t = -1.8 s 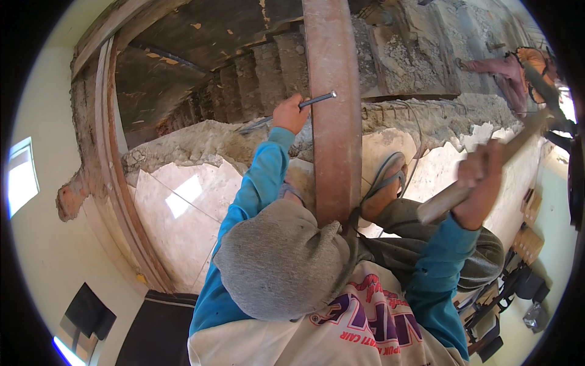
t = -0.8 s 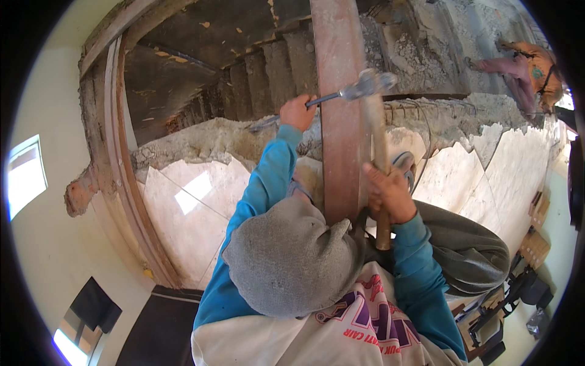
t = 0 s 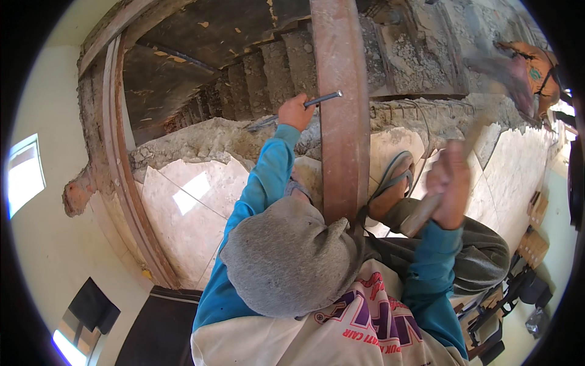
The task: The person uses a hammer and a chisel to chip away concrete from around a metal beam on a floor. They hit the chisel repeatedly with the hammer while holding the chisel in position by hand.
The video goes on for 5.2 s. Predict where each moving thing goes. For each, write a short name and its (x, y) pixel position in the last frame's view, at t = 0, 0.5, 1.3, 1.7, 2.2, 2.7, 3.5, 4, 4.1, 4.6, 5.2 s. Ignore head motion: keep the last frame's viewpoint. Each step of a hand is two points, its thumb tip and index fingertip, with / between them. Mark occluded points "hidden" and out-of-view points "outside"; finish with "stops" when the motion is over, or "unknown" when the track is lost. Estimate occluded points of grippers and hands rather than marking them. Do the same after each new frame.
steel chisel: (298, 109) (297, 107) (299, 108) (298, 109) (295, 111) (298, 112) (296, 102) (296, 103) (300, 113) (296, 109) (272, 91)
wooden-handled hammer: (472, 142) (399, 145) (492, 158) (406, 143) (365, 145) (419, 146) (377, 147) (370, 151) (369, 151) (354, 137) (355, 136)
left hand: (315, 101)/(305, 104) (314, 104)/(305, 106) (313, 103)/(304, 106) (313, 104)/(305, 106) (313, 103)/(305, 107) (313, 96)/(305, 108) (312, 86)/(306, 98) (310, 91)/(305, 98) (308, 107)/(310, 101) (304, 98)/(298, 107) (276, 80)/(278, 82)
right hand: (457, 143)/(449, 158) (386, 162)/(386, 173) (472, 150)/(457, 141) (393, 163)/(386, 166) (358, 165)/(355, 171) (399, 156)/(395, 161) (366, 161)/(364, 166) (357, 174)/(355, 168) (358, 183)/(355, 172) (351, 160)/(354, 161) (350, 157)/(353, 158)

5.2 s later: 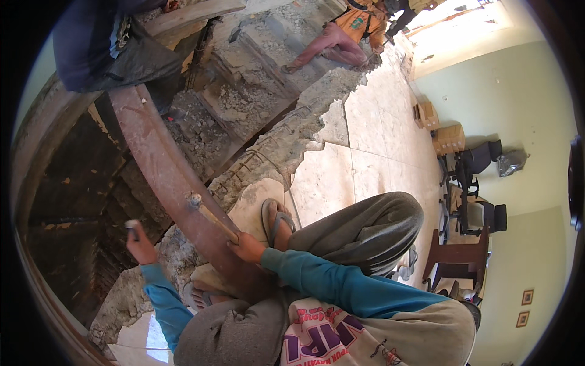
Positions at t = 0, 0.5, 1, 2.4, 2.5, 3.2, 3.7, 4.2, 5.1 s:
steel chisel: (136, 237) (119, 323) (138, 317) (161, 283) (162, 283) (160, 276) (163, 281) stops
wooden-handled hammer: (218, 223) (226, 223) (215, 232) (369, 255) (393, 278) (338, 275) (396, 276) (377, 271) (230, 278)
left hand: (132, 227)/(136, 226) (103, 308)/(121, 316) (129, 297)/(142, 306) (152, 269)/(160, 276) (151, 268)/(160, 275) (150, 263)/(158, 271) (153, 265)/(161, 271) stops
right hand: (225, 243)/(230, 240) (225, 239)/(229, 239) (215, 246)/(220, 245) (310, 277)/(305, 273) (340, 281)/(332, 285) (274, 294)/(272, 292) (345, 268)/(340, 280) (334, 284)/(327, 291) (239, 296)/(241, 289)

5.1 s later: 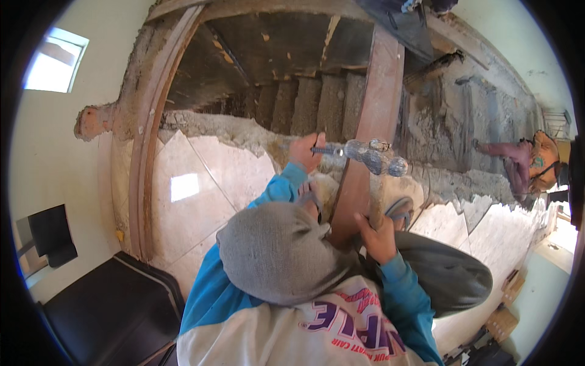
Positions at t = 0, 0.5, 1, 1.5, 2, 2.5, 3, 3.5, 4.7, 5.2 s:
steel chisel: (312, 149) (279, 179) (306, 146) (314, 154) (311, 152) (308, 149) (303, 150) (250, 181) (312, 162) (310, 145)
wooden-handled hammer: (376, 197) (501, 244) (399, 206) (481, 266) (506, 259) (485, 225) (422, 190) (489, 225) (414, 188) (413, 180)
left hand: (324, 135)/(316, 145) (288, 153)/(287, 166) (313, 130)/(309, 141) (324, 140)/(317, 151) (321, 137)/(314, 147) (318, 133)/(312, 143) (315, 137)/(309, 146) (236, 172)/(249, 183) (323, 145)/(312, 155) (315, 124)/(307, 137)
right hand: (365, 212)/(367, 212) (502, 224)/(486, 222) (378, 217)/(379, 222) (436, 237)/(425, 244) (483, 244)/(472, 242) (446, 224)/(438, 226) (398, 209)/(398, 209) (465, 206)/(455, 210) (392, 199)/(391, 203) (391, 192)/(390, 199)

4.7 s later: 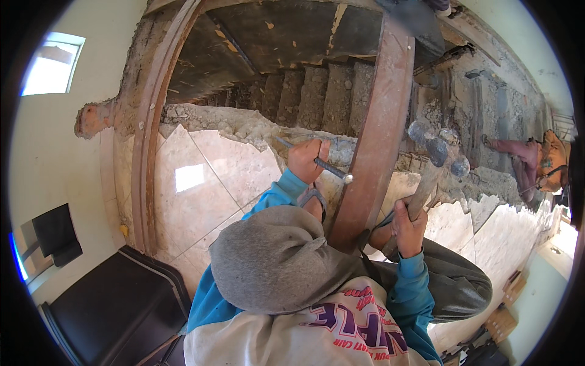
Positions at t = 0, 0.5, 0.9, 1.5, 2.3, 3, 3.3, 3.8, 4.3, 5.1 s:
steel chisel: (316, 160) (315, 143) (293, 141) (200, 184) (242, 144) (240, 138) (247, 130) (251, 124) (226, 122) (239, 130)
wooden-handled hammer: (422, 192) (422, 183) (411, 181) (352, 180) outside (494, 180) (302, 157) (542, 290) (417, 121) (385, 116)
left hand: (328, 143)/(317, 152) (319, 122)/(311, 134) (300, 120)/(296, 135) (192, 162)/(211, 177) (248, 131)/(251, 136) (242, 126)/(247, 135) (251, 117)/(254, 127) (259, 115)/(262, 124) (239, 107)/(245, 121) (242, 109)/(247, 126)
right hand: (399, 203)/(398, 206) (398, 196)/(397, 202) (387, 195)/(388, 199) (339, 200)/(347, 199) (423, 361)/(435, 318) (395, 232)/(396, 237) (332, 221)/(339, 214) (442, 283)/(418, 266) (384, 182)/(386, 182) (356, 197)/(353, 184)

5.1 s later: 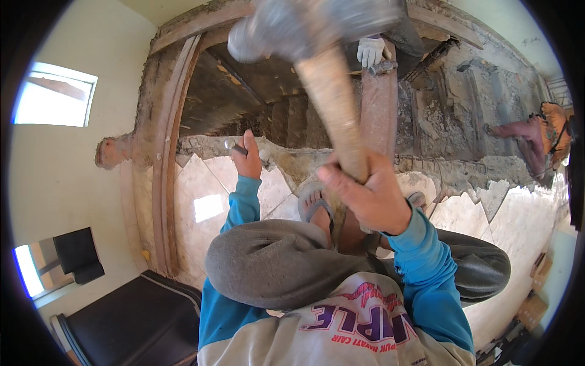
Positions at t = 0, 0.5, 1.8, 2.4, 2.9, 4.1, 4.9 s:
steel chisel: (244, 152) (247, 170) (211, 176) (220, 186) (232, 186) (252, 203) (250, 181)
wooden-handled hammer: (336, 110) (281, 109) (329, 144) (337, 179) (343, 184) (352, 180) (329, 164)
left hand: (245, 133)/(251, 148) (253, 150)/(261, 160) (204, 160)/(217, 173) (209, 173)/(224, 183) (222, 171)/(237, 183) (255, 192)/(260, 201) (252, 160)/(258, 172)
right hand: (323, 175)/(325, 169) (303, 177)/(306, 169) (338, 173)/(349, 171) (344, 201)/(350, 201) (351, 202)/(357, 200) (357, 200)/(364, 196) (332, 190)/(339, 190)

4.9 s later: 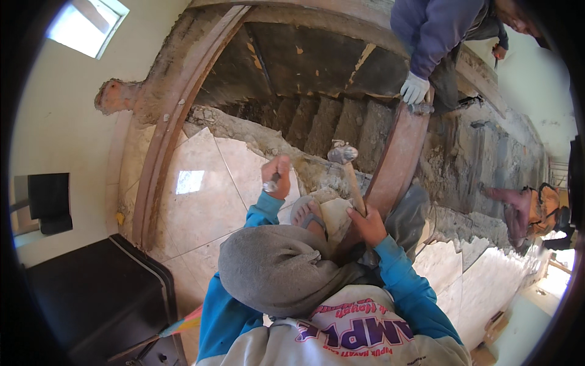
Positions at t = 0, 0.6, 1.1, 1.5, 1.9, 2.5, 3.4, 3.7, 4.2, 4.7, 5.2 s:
steel chisel: (275, 178) (306, 187) (312, 182) stops
wooden-handled hammer: (354, 185) (381, 232) (375, 236) (424, 263) (462, 262) (485, 293) (378, 230) (496, 305) (482, 269) (411, 219) (377, 226)
left hand: (286, 159)/(285, 171) (312, 169)/(309, 177) (320, 167)/(316, 175) (319, 166)/(315, 174) (319, 168)/(313, 176) (320, 167)/(314, 175) (316, 163)/(313, 173) stops
right hand: (350, 211)/(354, 212) (372, 256)/(376, 251) (367, 258)/(372, 257) (383, 270)/(383, 267) (416, 261)/(417, 258) (433, 277)/(436, 271) (366, 252)/(370, 254) (468, 296)/(459, 285) (434, 264)/(430, 256) (389, 241)/(392, 242) (369, 248)/(374, 246)

